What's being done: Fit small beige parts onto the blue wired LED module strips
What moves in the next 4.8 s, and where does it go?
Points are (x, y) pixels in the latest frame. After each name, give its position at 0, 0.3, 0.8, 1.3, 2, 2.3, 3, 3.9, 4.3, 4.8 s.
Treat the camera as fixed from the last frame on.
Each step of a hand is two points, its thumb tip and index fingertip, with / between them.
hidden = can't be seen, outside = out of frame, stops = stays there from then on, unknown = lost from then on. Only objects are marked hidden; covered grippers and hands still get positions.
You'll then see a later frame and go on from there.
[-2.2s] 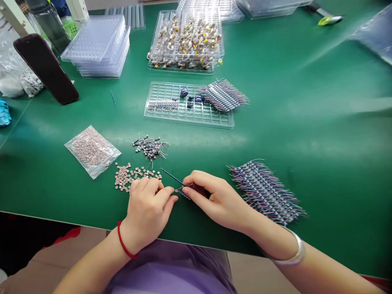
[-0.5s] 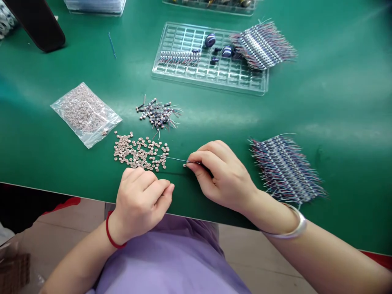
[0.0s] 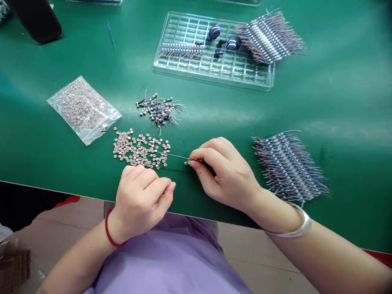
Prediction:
blue wired LED module strip: (186, 158) (186, 160) (184, 162) (190, 158) (211, 170) (230, 124) (231, 124) (215, 131) (209, 137) (208, 138)
left hand: (170, 183)/(167, 190) (170, 183)/(167, 190) (171, 183)/(168, 190) (181, 181)/(177, 173) (199, 185)/(209, 185) (154, 112)/(160, 103) (175, 157)/(188, 158) (177, 159)/(174, 163) (174, 162)/(173, 156) (169, 163)/(170, 165)
right hand: (193, 159)/(191, 167) (193, 160)/(191, 167) (192, 161)/(187, 170) (195, 162)/(195, 169) (230, 186)/(214, 177) (236, 138)/(223, 138) (240, 137)/(222, 138) (220, 143)/(211, 144) (215, 148)/(208, 152) (212, 149)/(206, 152)

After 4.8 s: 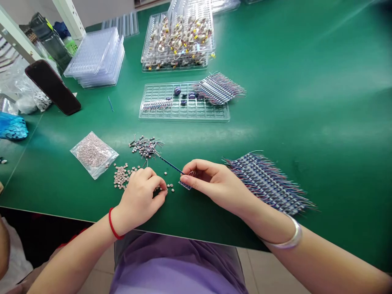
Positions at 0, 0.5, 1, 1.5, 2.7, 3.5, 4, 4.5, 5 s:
left hand: (162, 190)/(163, 191) (165, 185)/(165, 187) (164, 174)/(165, 174) (172, 192)/(171, 189) (168, 190)/(170, 192) (127, 206)/(128, 203) (182, 207)/(170, 184) (182, 206)/(175, 182) (183, 207)/(175, 183)

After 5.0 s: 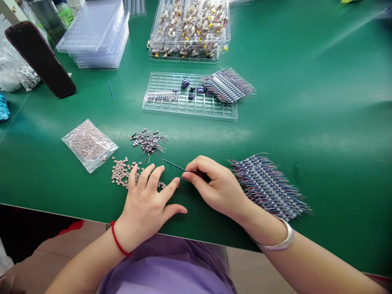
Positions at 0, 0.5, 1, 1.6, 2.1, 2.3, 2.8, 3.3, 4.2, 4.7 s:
blue wired LED module strip: (181, 169) (178, 172) (179, 174) (179, 174) (177, 177) (174, 179) (173, 181) (182, 178) (192, 160) (186, 160)
left hand: (185, 206)/(177, 180) (169, 204)/(164, 190) (170, 204)/(166, 195) (172, 206)/(168, 196) (172, 206)/(168, 197) (172, 206)/(168, 197) (171, 205)/(167, 199) (181, 197)/(180, 199) (156, 158)/(156, 153) (168, 195)/(170, 187)
right hand: (186, 172)/(188, 179) (182, 178)/(188, 187) (181, 179)/(188, 188) (182, 181)/(188, 189) (181, 182)/(186, 191) (179, 184)/(183, 195) (179, 183)/(182, 194) (182, 192)/(183, 191) (191, 170)/(192, 170) (185, 174)/(185, 173)

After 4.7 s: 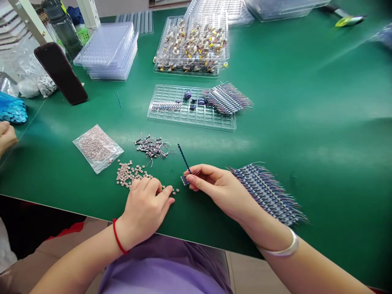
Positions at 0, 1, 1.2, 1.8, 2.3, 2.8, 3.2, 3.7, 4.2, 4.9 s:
blue wired LED module strip: (187, 165) (179, 177) (179, 179) (178, 181) (176, 182) (177, 183) (177, 183) (176, 183) (175, 186) (179, 182)
left hand: (170, 197)/(172, 189) (175, 203)/(176, 193) (178, 206)/(178, 196) (180, 208)/(177, 192) (182, 210)/(177, 199) (182, 210)/(176, 203) (183, 210)/(175, 203) (183, 209)/(176, 204) (183, 210)/(176, 204) (181, 199)/(178, 190)
right hand: (185, 177)/(185, 177) (183, 184)/(186, 191) (185, 184)/(186, 191) (185, 185)/(186, 192) (184, 185)/(183, 192) (184, 185)/(183, 192) (185, 186)/(184, 192) (184, 186)/(184, 193) (183, 189)/(179, 196) (182, 191)/(183, 192)

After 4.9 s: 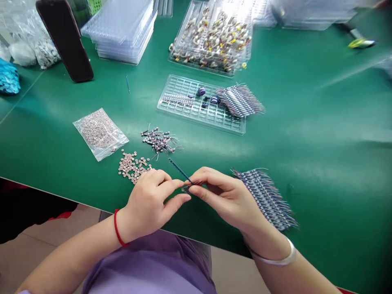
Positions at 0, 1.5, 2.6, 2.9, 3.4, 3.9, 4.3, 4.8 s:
blue wired LED module strip: (186, 177) (180, 175) (180, 176) (179, 176) (177, 178) (177, 185) (177, 183) (187, 181)
left hand: (187, 195)/(183, 186) (176, 195)/(175, 186) (178, 195)/(174, 188) (178, 195)/(174, 188) (180, 195)/(173, 189) (179, 195)/(173, 193) (177, 196)/(172, 192) (186, 195)/(186, 195)
right hand: (189, 187)/(190, 188) (183, 182)/(184, 184) (182, 183)/(184, 187) (183, 184)/(184, 188) (185, 184)/(183, 190) (185, 184)/(181, 195) (183, 184)/(180, 192) (189, 191)/(190, 191)

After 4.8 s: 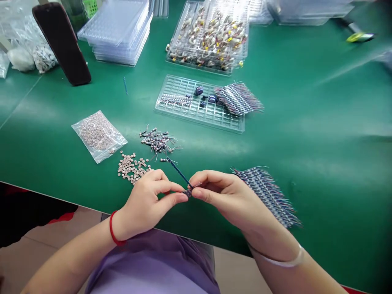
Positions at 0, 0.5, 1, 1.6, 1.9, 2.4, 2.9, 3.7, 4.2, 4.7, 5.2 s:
blue wired LED module strip: (186, 181) (197, 178) (198, 157) (192, 168) (197, 167) (191, 171) (191, 171) (187, 172) (189, 172) (183, 180) (180, 188)
left hand: (185, 196)/(186, 196) (185, 182)/(188, 186) (177, 191)/(171, 189) (180, 191)/(178, 188) (180, 188)/(180, 189) (178, 187)/(179, 187) (179, 191)/(179, 186) (182, 195)/(178, 188) (187, 214)/(180, 186) (185, 209)/(179, 186) (169, 185)/(157, 183)
right hand: (188, 192)/(189, 192) (203, 185)/(199, 182) (197, 171)/(198, 174) (192, 177)/(196, 182) (195, 176)/(197, 180) (193, 179)/(196, 183) (193, 179)/(196, 184) (193, 179)/(192, 184) (194, 178)/(192, 183) (192, 183)/(191, 191) (191, 189)/(185, 196)

